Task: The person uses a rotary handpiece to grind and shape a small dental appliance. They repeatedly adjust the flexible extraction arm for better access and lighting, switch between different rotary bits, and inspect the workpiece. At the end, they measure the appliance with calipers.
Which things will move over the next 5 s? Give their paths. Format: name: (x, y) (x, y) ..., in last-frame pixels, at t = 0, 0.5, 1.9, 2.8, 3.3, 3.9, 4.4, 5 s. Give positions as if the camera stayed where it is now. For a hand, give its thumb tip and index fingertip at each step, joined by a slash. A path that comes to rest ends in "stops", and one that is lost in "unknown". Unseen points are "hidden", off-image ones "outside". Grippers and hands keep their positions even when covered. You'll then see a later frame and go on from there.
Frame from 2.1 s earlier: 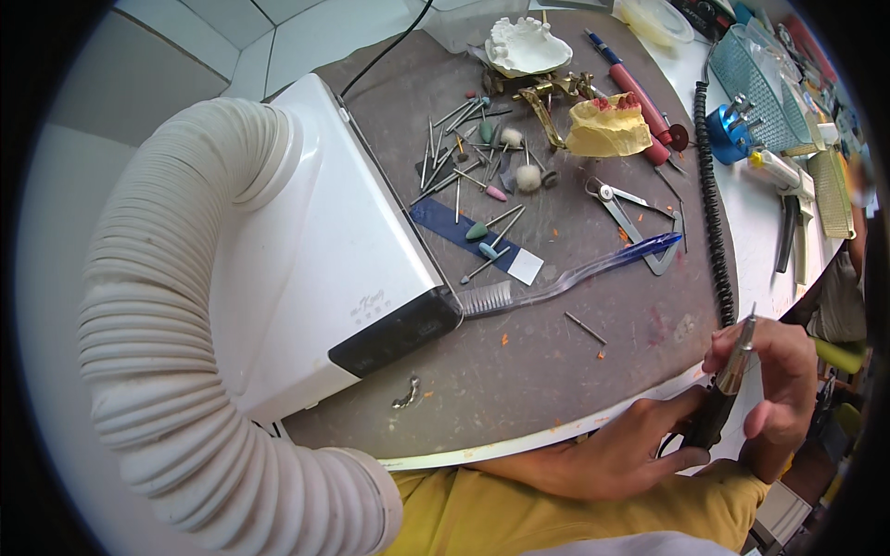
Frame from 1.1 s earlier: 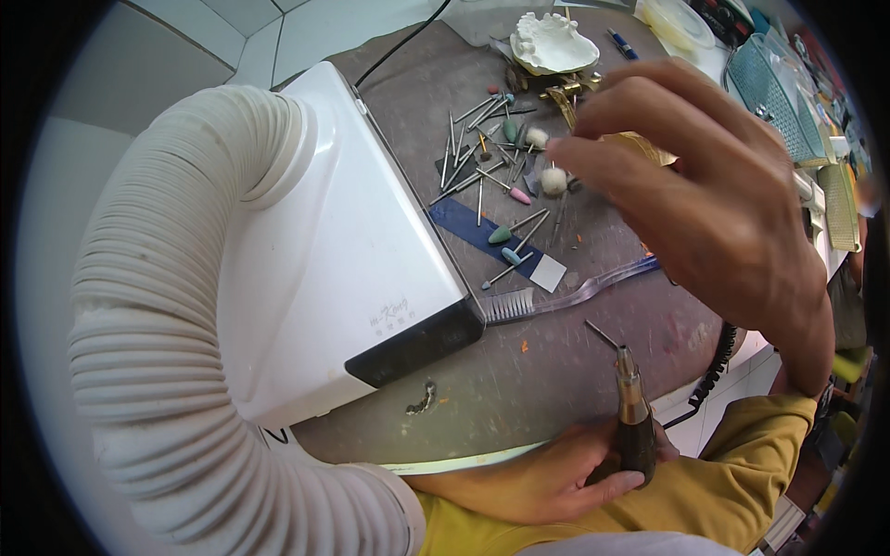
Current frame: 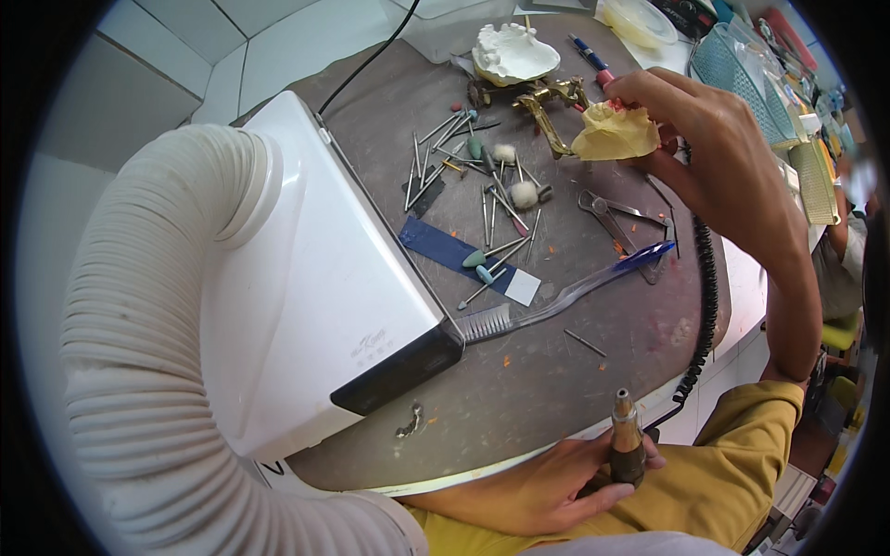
black and silver rotary handpiece: (626, 448) (611, 446) (610, 445) (597, 448) (598, 448) (560, 447) (569, 459) (570, 452)
brass articulator with dental casts: (559, 100) (564, 49) (605, 3) (596, 24) (592, 18) (592, 18) (592, 18) hidden
tapered metal bur: hidden hidden hidden hidden hidden (693, 130) (680, 422) (613, 434)
blue pen-shaped tool: (591, 57) (591, 57) (591, 57) (591, 57) (572, 68) (651, 121) stops
thick red-handled tool: (629, 105) (629, 105) (629, 105) (629, 105) (615, 115) (631, 120) stops
silver craft knife: hidden (612, 105) (612, 105) (612, 105) (593, 124) (615, 129) stops
red tool with thin shaft: (640, 152) (640, 152) (640, 152) (640, 152) (599, 161) (607, 174) stops
left hand: (627, 492)/(650, 458) (620, 484)/(646, 451) (617, 486)/(645, 453) (609, 487)/(639, 452) (620, 495)/(640, 457) (595, 490)/(616, 447) (585, 507)/(601, 459) (579, 501)/(594, 456)
right hand: (642, 150)/(614, 95) (642, 56)/(614, 26) (681, 29)/outside (653, 30)/(623, 2) (614, 58)/(612, 53) (704, 150)/(686, 125) (685, 441)/(678, 381) (619, 444)/(619, 397)

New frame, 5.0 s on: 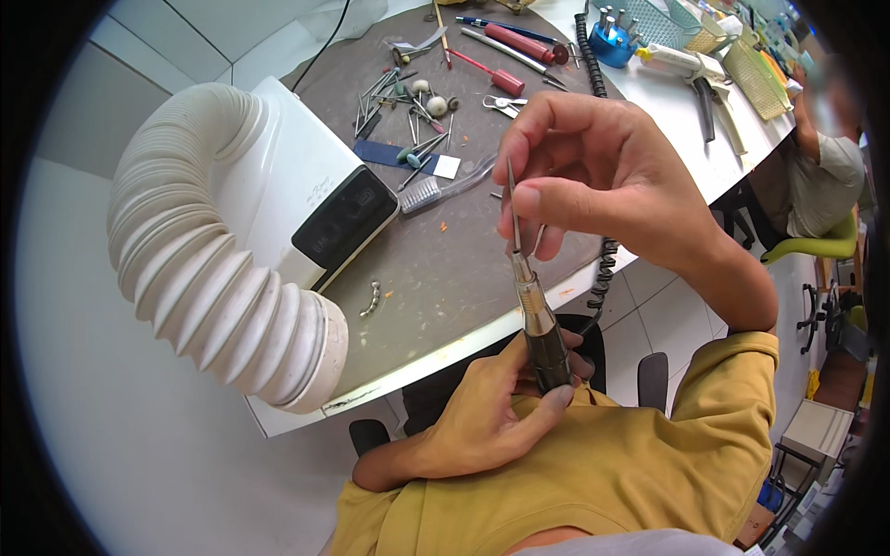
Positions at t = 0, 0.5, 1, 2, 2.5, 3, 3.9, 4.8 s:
black and silver rotary handpiece: (542, 334) (545, 333) (535, 321) (562, 298) (614, 364) (605, 389) (531, 359) (501, 399)
metal dental bridge: (373, 299) (373, 299) (373, 299) (373, 299) (373, 299) (373, 299) (409, 315) (391, 303)
tapered metal bur: (513, 206) (512, 207) (498, 224) (517, 201) (591, 453) (570, 469) (416, 295) (405, 322)
left hand: (567, 389)/(571, 339) (565, 391)/(571, 342) (559, 384)/(566, 337) (594, 364)/(595, 325) (615, 370)/(641, 328) (601, 343)/(624, 306) (388, 325)/(373, 295) (385, 330)/(361, 311)
right hand: (513, 200)/(509, 176) (508, 207)/(507, 193) (495, 221)/(504, 228) (552, 320)/(583, 295) (704, 458)/(642, 370) (611, 436)/(573, 444) (445, 350)/(457, 311) (437, 369)/(448, 339)

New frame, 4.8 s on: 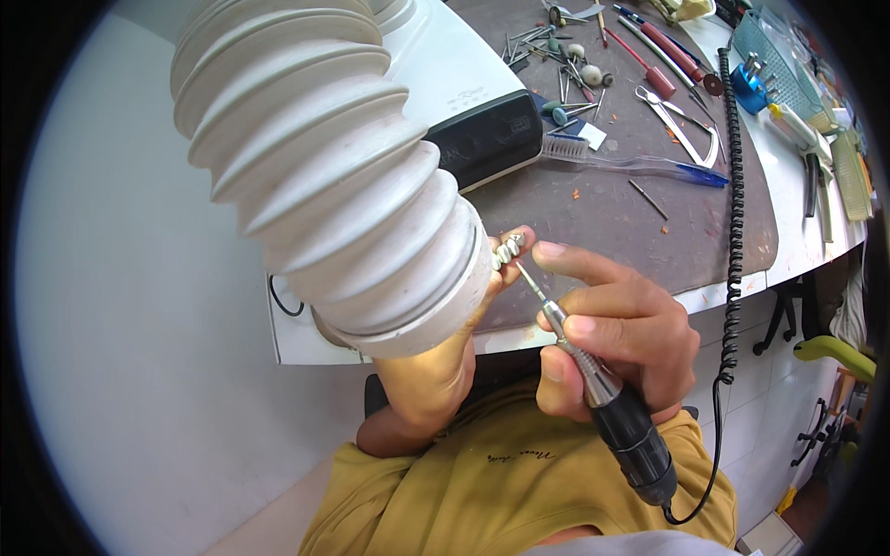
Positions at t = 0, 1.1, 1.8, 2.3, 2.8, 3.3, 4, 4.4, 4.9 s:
black and silver rotary handpiece: (612, 406) (611, 410) (600, 404) (602, 402) (597, 398) stops
tapered metal bur: (527, 278) (532, 295) (518, 286) (522, 289) (517, 281) (523, 280) (514, 275) (522, 274) (520, 281)
left hand: (489, 282)/(469, 248) (501, 291)/(471, 258) (486, 289)/(467, 258) (478, 286)/(459, 257) (468, 287)/(450, 259) (476, 280)/(458, 251) (474, 282)/(462, 258) (472, 280)/(460, 256) (472, 278)/(454, 250)
right hand: (540, 349)/(578, 315) (535, 362)/(575, 326) (524, 354)/(557, 322) (525, 351)/(564, 319) (519, 341)/(560, 312) (528, 338)/(565, 312) (521, 335)/(559, 310) (528, 338)/(568, 306) (522, 333)/(555, 309)

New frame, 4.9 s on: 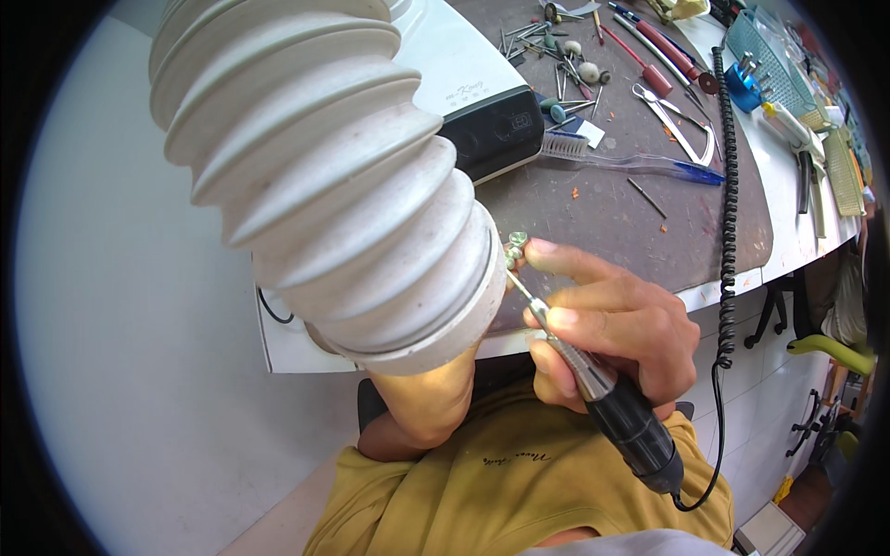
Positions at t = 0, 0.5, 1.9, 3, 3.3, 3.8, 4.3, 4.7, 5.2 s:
black and silver rotary handpiece: (609, 398) (623, 404) (619, 396) (620, 400) (611, 399) (608, 398) (619, 399) (622, 398) (631, 399)
metal dental bridge: (513, 250) (505, 252) (514, 255) (509, 266) (511, 262) (509, 264) stops
left hand: (468, 281)/(449, 253) (459, 289)/(440, 243) (456, 293)/(432, 266) (467, 294)/(465, 265) (476, 296)/(469, 266) (475, 296)/(465, 264) (489, 296)/(465, 256) (486, 297)/(454, 245) (445, 300)/(431, 241)
right hand: (524, 338)/(559, 313) (546, 349)/(577, 311) (546, 337)/(573, 306) (542, 343)/(578, 304) (533, 345)/(572, 308) (533, 335)/(570, 304) (531, 342)/(569, 310) (534, 337)/(574, 306) (533, 350)/(576, 316)

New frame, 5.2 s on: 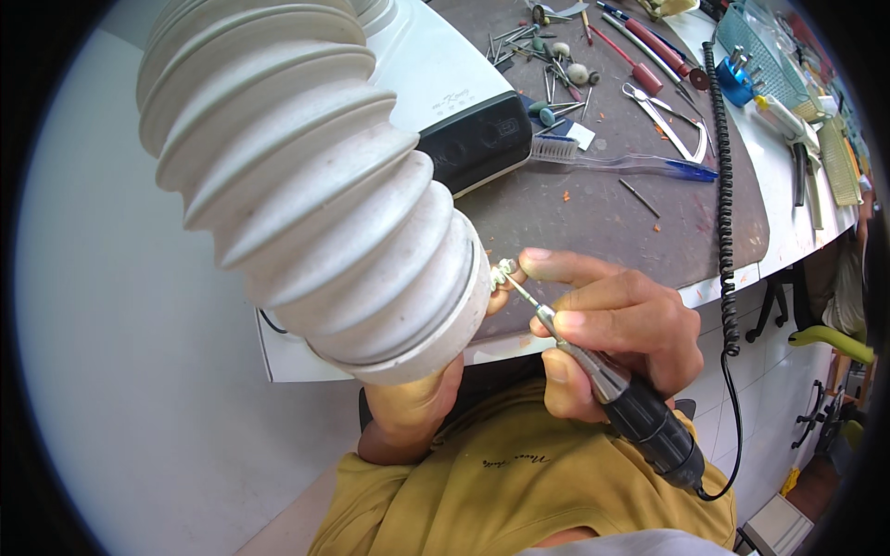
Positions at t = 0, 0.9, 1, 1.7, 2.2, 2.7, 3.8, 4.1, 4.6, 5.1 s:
black and silver rotary handpiece: (626, 400) (621, 395) (620, 396) (650, 380) (657, 331) (636, 324) (613, 414) (603, 419) (597, 419) (592, 415)
metal dental bridge: (501, 274) (500, 278) (499, 276) (509, 278) (524, 277) (526, 251) hidden hidden hidden hidden
tapered metal bur: (521, 292) (518, 289) (523, 283) (545, 226) (561, 182) (526, 180) (516, 299) (505, 316) (505, 316) (502, 307)
left hand: (440, 306)/(425, 248) (445, 303)/(431, 247) (442, 304)/(426, 242) (466, 299)/(460, 265) (500, 308)/(475, 240) (449, 308)/(437, 252) (466, 314)/(429, 241) (455, 308)/(427, 259) (447, 307)/(420, 258) (432, 303)/(407, 253)
right hand: (528, 354)/(569, 319) (525, 345)/(563, 315) (523, 345)/(565, 312) (540, 326)/(583, 284) (546, 279)/(591, 238) (519, 283)/(562, 230) (531, 369)/(556, 321) (513, 378)/(548, 335) (510, 372)/(548, 336) (499, 362)/(537, 331)

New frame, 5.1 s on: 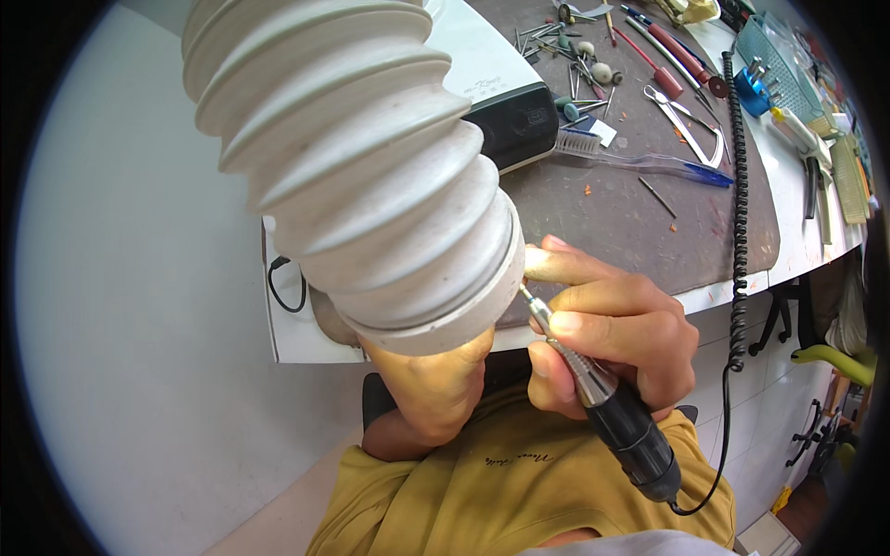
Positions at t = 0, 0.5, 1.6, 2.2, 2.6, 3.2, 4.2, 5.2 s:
left hand: (451, 287)/(428, 236) (452, 291)/(431, 238) (512, 290)/(485, 252) (503, 292)/(481, 262) (498, 287)/(477, 258) (492, 293)/(471, 264) (485, 293)/(470, 261) (478, 296)/(461, 271)
right hand: (519, 347)/(559, 317) (524, 357)/(564, 317) (537, 360)/(586, 325) (538, 358)/(580, 314) stops

